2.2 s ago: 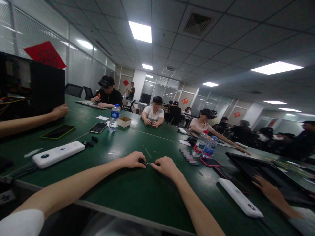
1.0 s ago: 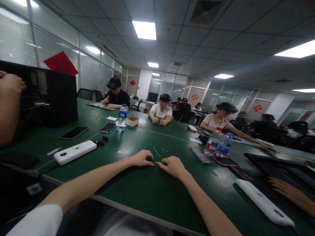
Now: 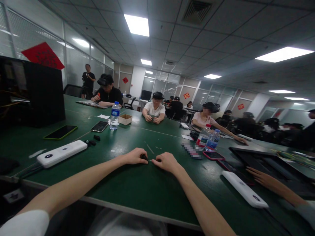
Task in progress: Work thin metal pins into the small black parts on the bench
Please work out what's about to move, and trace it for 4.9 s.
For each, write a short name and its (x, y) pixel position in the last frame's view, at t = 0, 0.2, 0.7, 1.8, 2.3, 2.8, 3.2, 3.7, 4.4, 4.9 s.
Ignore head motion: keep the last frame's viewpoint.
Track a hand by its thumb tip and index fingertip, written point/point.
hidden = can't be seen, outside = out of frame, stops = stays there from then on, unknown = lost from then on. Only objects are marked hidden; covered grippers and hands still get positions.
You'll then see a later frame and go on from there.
left hand: (148, 163)/(147, 159) (148, 163)/(147, 159) (148, 163)/(148, 158) (145, 159)/(148, 155) (144, 160)/(150, 155) (147, 162)/(149, 152) (145, 159)/(147, 156) (145, 160)/(147, 157) stops

